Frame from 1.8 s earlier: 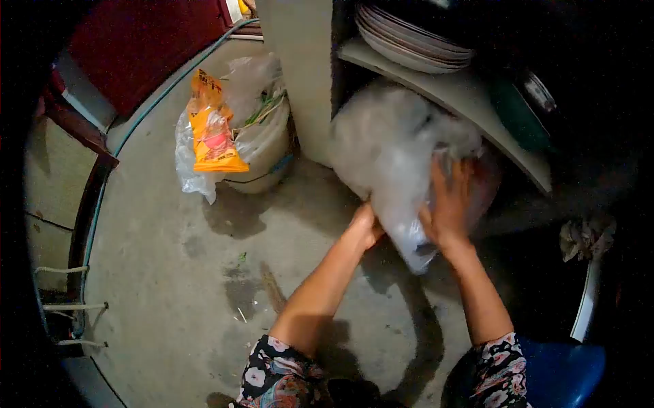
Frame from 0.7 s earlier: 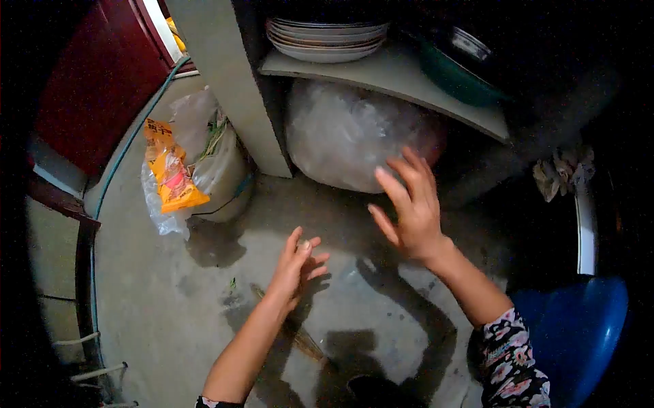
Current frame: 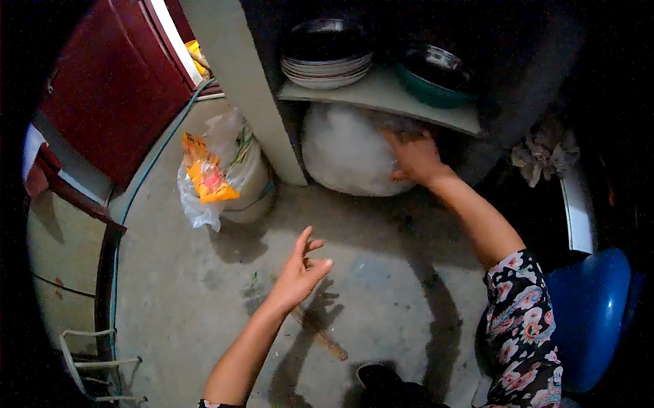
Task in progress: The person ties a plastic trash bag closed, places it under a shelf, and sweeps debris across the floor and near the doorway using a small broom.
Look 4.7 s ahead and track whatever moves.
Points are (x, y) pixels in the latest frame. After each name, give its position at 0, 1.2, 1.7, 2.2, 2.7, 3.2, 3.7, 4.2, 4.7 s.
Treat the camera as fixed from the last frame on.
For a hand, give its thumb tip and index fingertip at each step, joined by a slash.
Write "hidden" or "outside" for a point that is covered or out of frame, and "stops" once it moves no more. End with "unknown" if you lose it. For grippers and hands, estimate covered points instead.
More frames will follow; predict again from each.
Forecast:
large translucent plastic bag: (360, 149) (363, 91) stops
small straw hand broom: (315, 326) (315, 326) (304, 292) (340, 259) (361, 227) (308, 198) (312, 175) (326, 185) (314, 175)
white lined trash bucket with orange wrapper: (229, 171) (229, 171) (229, 171) (229, 171) (229, 171) (229, 171) (229, 171) (225, 120) (199, 163)
left hand: (327, 262)/(307, 230) (270, 332)/(254, 309) (246, 391)/(230, 372) (286, 393)/(275, 381) (291, 382)/(280, 369) (284, 390)/(274, 377) (215, 309)/(216, 301) (208, 132)/(225, 133) (156, 193)/(164, 183)
right hand: (395, 178)/(389, 135) (350, 279)/(346, 264) (326, 315)/(316, 287) (351, 285)/(348, 267) (366, 250)/(367, 231) (316, 215)/(318, 197) (324, 188)/(322, 168) (344, 206)/(343, 185) (331, 197)/(331, 174)

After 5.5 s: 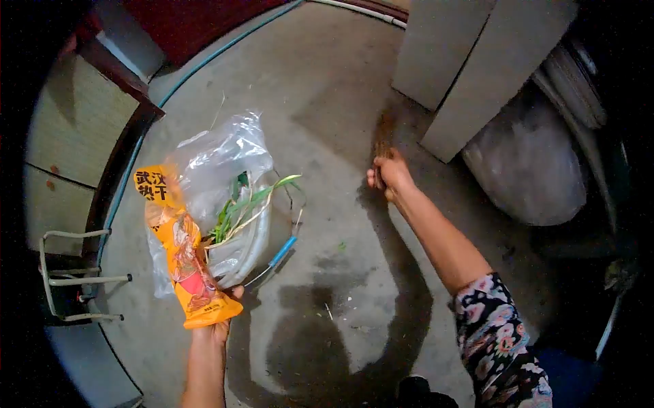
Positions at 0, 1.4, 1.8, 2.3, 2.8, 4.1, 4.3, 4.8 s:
small straw hand broom: (383, 145) (363, 124) (382, 123) (395, 146) (396, 226) (413, 315) (377, 320) outside
white lined trash bucket with orange wrapper: (227, 226) (225, 226) (225, 225) (230, 218) (337, 137) (354, 145) stops
left hand: (201, 280)/(200, 267) (199, 278)/(206, 269) (198, 282)/(203, 268) (195, 269)/(202, 253) (325, 180)/(315, 157) outside outside outside
right hand: (381, 161)/(387, 153) (365, 134)/(364, 133) (394, 152)/(394, 136) (408, 184)/(402, 167) (414, 249)/(409, 230) (419, 344)/(423, 328) (397, 353)/(397, 334) outside

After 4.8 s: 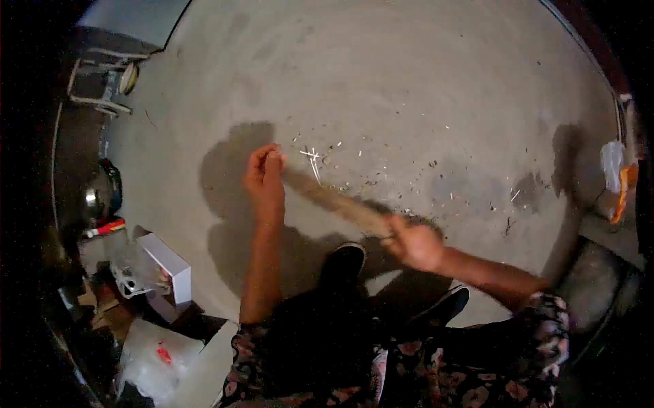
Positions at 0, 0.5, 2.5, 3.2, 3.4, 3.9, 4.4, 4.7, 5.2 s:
small straw hand broom: (342, 206) (376, 187) (280, 117) (377, 209) (371, 243) (436, 153) (473, 134) (387, 152) (444, 215)
left hand: (270, 152)/(274, 147) (310, 175)/(311, 171) (306, 165)/(308, 144) (329, 168)/(322, 147) (326, 169)/(321, 149) stops
right hand: (388, 246)/(390, 225) (384, 233)/(392, 219) (297, 153)/(308, 131) (402, 259)/(408, 236) (406, 277)/(408, 256) (450, 209)/(460, 189) (462, 178)/(471, 167) (410, 196)/(419, 175) (473, 258)/(476, 240)

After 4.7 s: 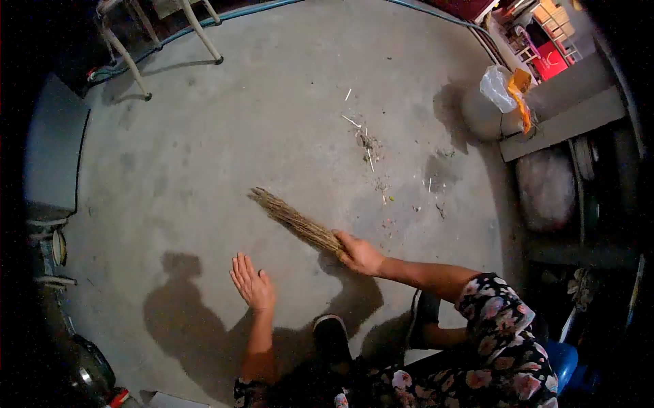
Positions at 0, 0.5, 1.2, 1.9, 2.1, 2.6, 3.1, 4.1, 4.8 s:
small straw hand broom: (301, 224) (383, 244) (399, 232) (426, 220) (419, 162) (385, 129) (433, 220) (406, 212) (415, 145)
left hand: (261, 271)/(246, 256) (263, 272)/(249, 256) (338, 253)/(328, 229) (405, 163)/(391, 135) (408, 139)/(397, 115) (359, 108)/(356, 90) (379, 171)/(393, 154) (354, 178)/(367, 166) (349, 178)/(363, 167)
right hand: (344, 249)/(340, 227) (432, 258)/(424, 243) (439, 247)/(431, 230) (449, 223)/(441, 209) (446, 187)/(438, 173) (412, 166)/(411, 151) (412, 238)/(419, 244) (378, 220)/(386, 230) (402, 169)/(413, 173)

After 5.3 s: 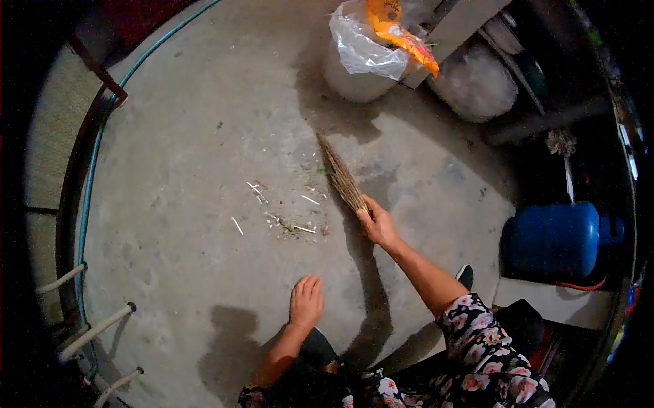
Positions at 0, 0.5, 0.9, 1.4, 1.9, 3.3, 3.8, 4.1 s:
small straw hand broom: (343, 181) (313, 164) (353, 194) (362, 254) (269, 207) (295, 275) (259, 143) (276, 175)
left hand: (319, 295)/(319, 280) (319, 294)/(319, 279) (319, 296)/(318, 281) (306, 299)/(303, 286) (256, 296)/(241, 285) (233, 320)/(216, 308) (250, 304)/(236, 288) (241, 274)/(234, 250)
right hand: (362, 208)/(364, 196) (343, 190)/(343, 174) (355, 230)/(361, 219) (353, 284)/(361, 272) (265, 238)/(272, 230) (350, 256)/(324, 257) (313, 155)/(295, 138) (327, 198)/(313, 178)

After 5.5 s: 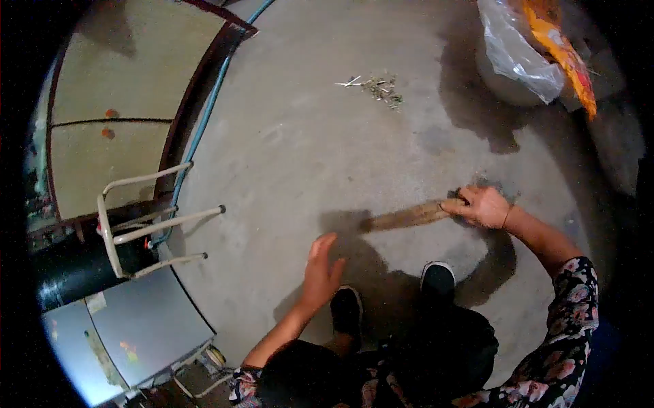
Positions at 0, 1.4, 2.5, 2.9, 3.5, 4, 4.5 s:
small straw hand broom: (414, 214) (286, 137) (314, 171) (228, 187) (222, 148) (213, 145) (220, 124)
left hand: (340, 260)/(336, 237) (238, 214)/(229, 204) (249, 204)/(240, 192) (239, 205)/(227, 197) (239, 178)/(244, 169) (226, 162)/(232, 167) (226, 123)/(231, 127)
right hand: (467, 208)/(447, 198) (307, 171)/(303, 152) (332, 210)/(329, 190) (256, 206)/(246, 190) (244, 179)/(238, 153) (229, 180)/(227, 170) (282, 113)/(281, 102)

